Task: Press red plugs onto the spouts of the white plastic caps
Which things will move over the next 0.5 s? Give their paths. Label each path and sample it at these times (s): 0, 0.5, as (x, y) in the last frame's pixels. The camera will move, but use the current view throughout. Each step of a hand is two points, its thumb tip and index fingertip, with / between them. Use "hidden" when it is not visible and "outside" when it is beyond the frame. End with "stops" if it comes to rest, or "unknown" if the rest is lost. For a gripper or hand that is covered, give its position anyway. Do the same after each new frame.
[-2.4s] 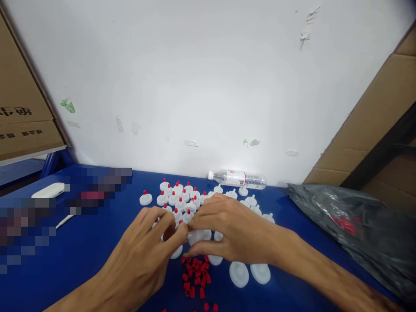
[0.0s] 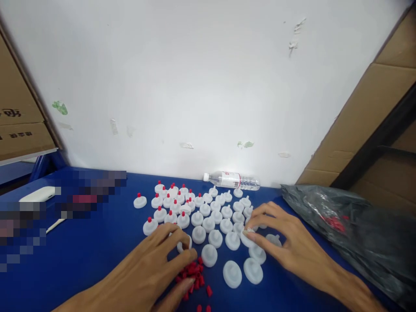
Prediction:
white plastic spout cap: (248, 237) (253, 228)
left hand: (186, 267)/(199, 264) (158, 237)/(148, 252)
right hand: (247, 233)/(246, 238) (254, 225)/(253, 232)

